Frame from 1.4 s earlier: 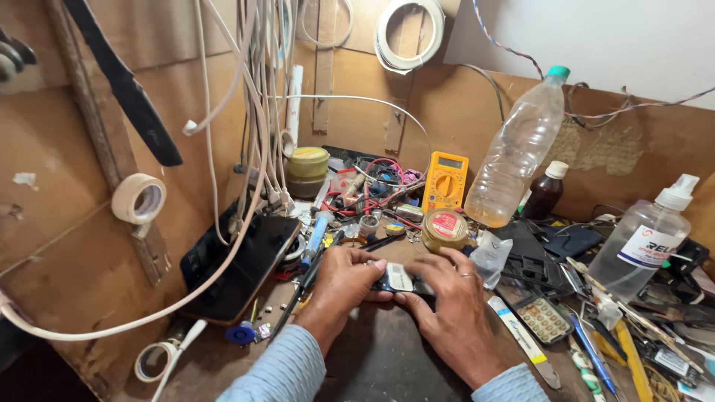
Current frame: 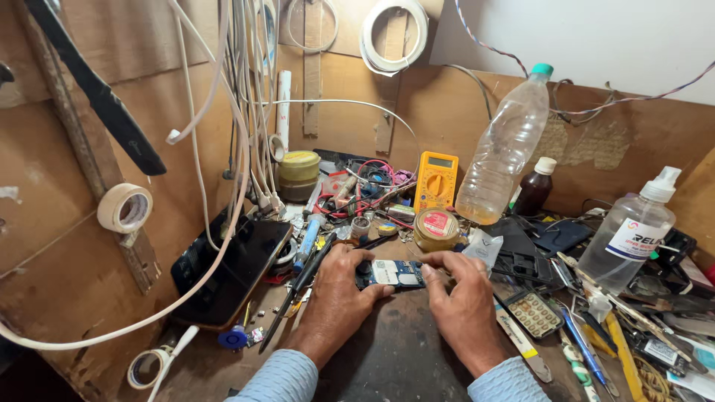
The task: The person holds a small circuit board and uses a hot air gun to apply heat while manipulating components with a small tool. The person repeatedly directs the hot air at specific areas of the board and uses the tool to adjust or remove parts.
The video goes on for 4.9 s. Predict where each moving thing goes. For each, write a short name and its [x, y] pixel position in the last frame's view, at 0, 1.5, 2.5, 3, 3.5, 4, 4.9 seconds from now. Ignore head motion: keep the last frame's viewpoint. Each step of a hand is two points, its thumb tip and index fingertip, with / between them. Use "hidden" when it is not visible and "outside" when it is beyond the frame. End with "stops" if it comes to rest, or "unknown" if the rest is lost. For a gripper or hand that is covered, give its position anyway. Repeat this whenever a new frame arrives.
small blue phone circuit board: [391, 274] [410, 307] [428, 319] [432, 317] [434, 319] [448, 325] [432, 339]
green and white toothbrush: [577, 362] [577, 362] [577, 362] [577, 362] [577, 362] [577, 362] [554, 377]
left hand: [390, 293]/[370, 258] [405, 319]/[391, 279] [419, 329]/[406, 288] [424, 327]/[413, 291] [427, 328]/[416, 298] [439, 333]/[426, 298] [429, 348]/[416, 319]
right hand: [425, 270]/[427, 260] [430, 301]/[436, 297] [434, 303]/[441, 305] [440, 302]/[444, 306] [449, 299]/[449, 297] [471, 360]/[484, 348] [555, 381]/[577, 378]

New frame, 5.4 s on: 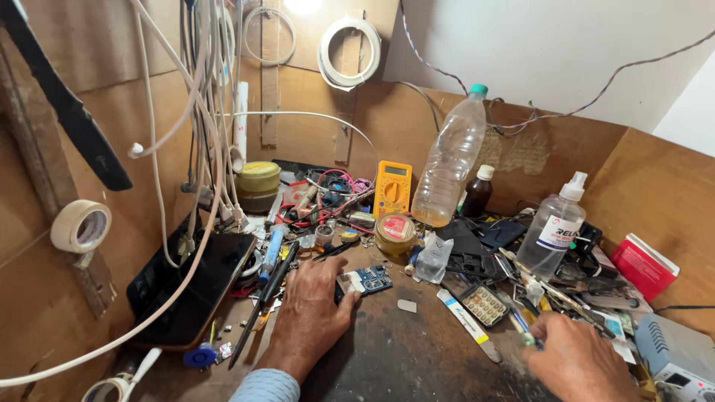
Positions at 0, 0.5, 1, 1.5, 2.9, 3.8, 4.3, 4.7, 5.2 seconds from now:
small blue phone circuit board: [361, 283] [358, 294] [358, 283] [356, 293] [336, 301] [334, 299] [334, 304] stops
green and white toothbrush: [517, 320] [474, 294] [385, 296] [382, 304] [372, 307] [345, 302] [361, 310] [369, 318] [356, 336]
left hand: [356, 293]/[341, 261] [353, 303]/[339, 272] [355, 295]/[341, 259] [354, 302]/[338, 280] [331, 311]/[316, 289] [328, 309]/[316, 287] [331, 314]/[315, 291] [329, 319]/[315, 295] [326, 319]/[311, 296]
right hand: [533, 351]/[542, 337] [490, 313]/[491, 304] [384, 309]/[382, 287] [382, 319]/[375, 292] [367, 315]/[372, 299] [347, 307]/[344, 288] [358, 315]/[360, 301] [365, 323]/[369, 303] [354, 333]/[353, 318]

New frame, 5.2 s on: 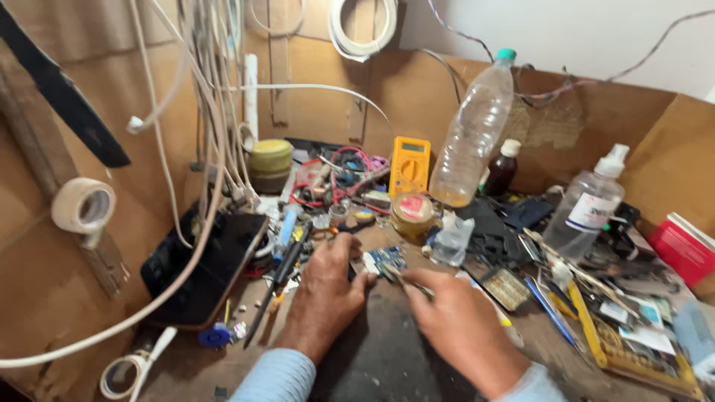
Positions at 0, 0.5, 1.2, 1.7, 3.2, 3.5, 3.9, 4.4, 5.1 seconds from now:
small blue phone circuit board: [378, 261] [375, 260] [377, 260] [380, 260] [382, 262] [381, 267] [379, 268] [364, 279] [361, 265]
green and white toothbrush: [413, 285] [410, 269] [409, 269] [420, 285] [475, 260] [414, 282] [403, 282] [381, 299] [383, 272]
left hand: [371, 273]/[354, 249] [371, 272]/[354, 247] [374, 272]/[357, 247] [376, 272]/[358, 247] [378, 271]/[361, 245] [373, 276]/[362, 249] [368, 277]/[358, 249] [349, 295]/[341, 267] [349, 274]/[336, 245]
right hand: [406, 286]/[402, 272] [409, 288]/[405, 264] [403, 282]/[398, 262] [419, 298]/[414, 273] [456, 270]/[476, 266] [417, 292]/[414, 273] [400, 299]/[392, 279] [380, 318]/[379, 302] [374, 287]/[374, 271]

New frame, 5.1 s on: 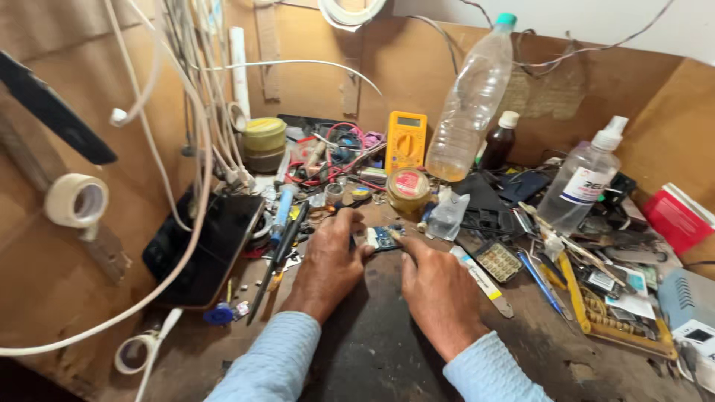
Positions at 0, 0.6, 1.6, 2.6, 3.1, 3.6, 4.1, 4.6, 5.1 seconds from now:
small blue phone circuit board: [378, 238] [372, 242] [356, 255] stops
green and white toothbrush: [403, 245] [444, 267] [454, 289] stops
hot air gun with red hose: hidden hidden hidden hidden hidden hidden [236, 151] [377, 294] [360, 250]
left hand: [371, 248]/[358, 219] [359, 253]/[349, 223] [309, 301]/[306, 285] [334, 275]/[333, 255] [315, 300]/[311, 275] [283, 321]/[273, 292] [219, 336]/[204, 308] [317, 349]/[300, 333] [371, 320]/[344, 279]
right hand: [398, 260]/[397, 244] [422, 263]/[425, 247] [481, 287]/[504, 271] [461, 252]/[487, 229] [448, 266]/[471, 244] [520, 309]/[543, 290] [508, 310]/[533, 291] [385, 301]/[418, 234] [373, 251]/[371, 208]

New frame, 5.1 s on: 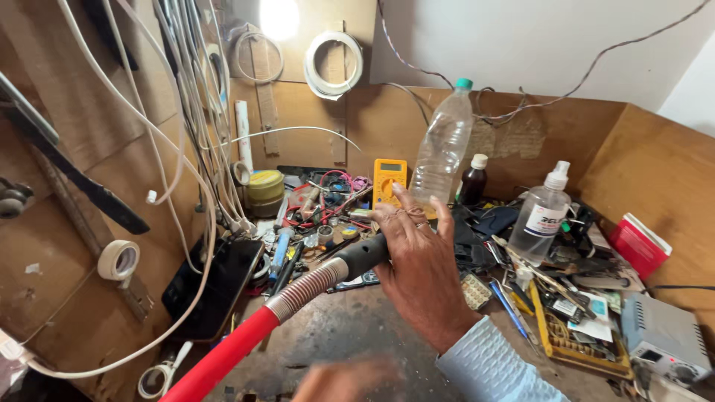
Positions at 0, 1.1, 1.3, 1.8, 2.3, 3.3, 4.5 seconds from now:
small blue phone circuit board: [355, 280] [358, 270] [365, 257] [375, 255] stops
hot air gun with red hose: [364, 256] [270, 236] [283, 230] [338, 209] [350, 217] [332, 215] [347, 214]
left hand: [377, 321]/[348, 279] [286, 211]/[296, 217] [298, 203]/[305, 216] [359, 181]/[353, 202] [371, 194]/[367, 214] [350, 190]/[349, 207] [367, 191]/[364, 207]
right hand: [377, 257]/[374, 211] [376, 276]/[380, 247] [373, 269]/[382, 239] [416, 247]/[425, 232] [418, 248]/[430, 236] [418, 255]/[427, 242] [418, 253]/[427, 241]

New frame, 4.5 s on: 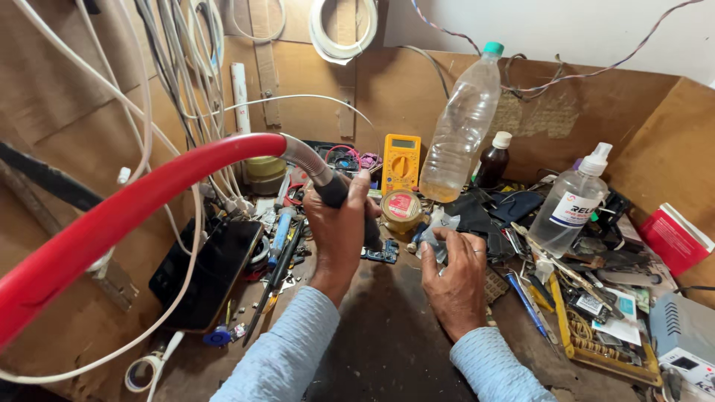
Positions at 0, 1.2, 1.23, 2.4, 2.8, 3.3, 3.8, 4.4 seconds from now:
left hand: [365, 173]/[362, 192] [361, 175]/[360, 195] [359, 174]/[357, 193] [349, 175]/[349, 189] stops

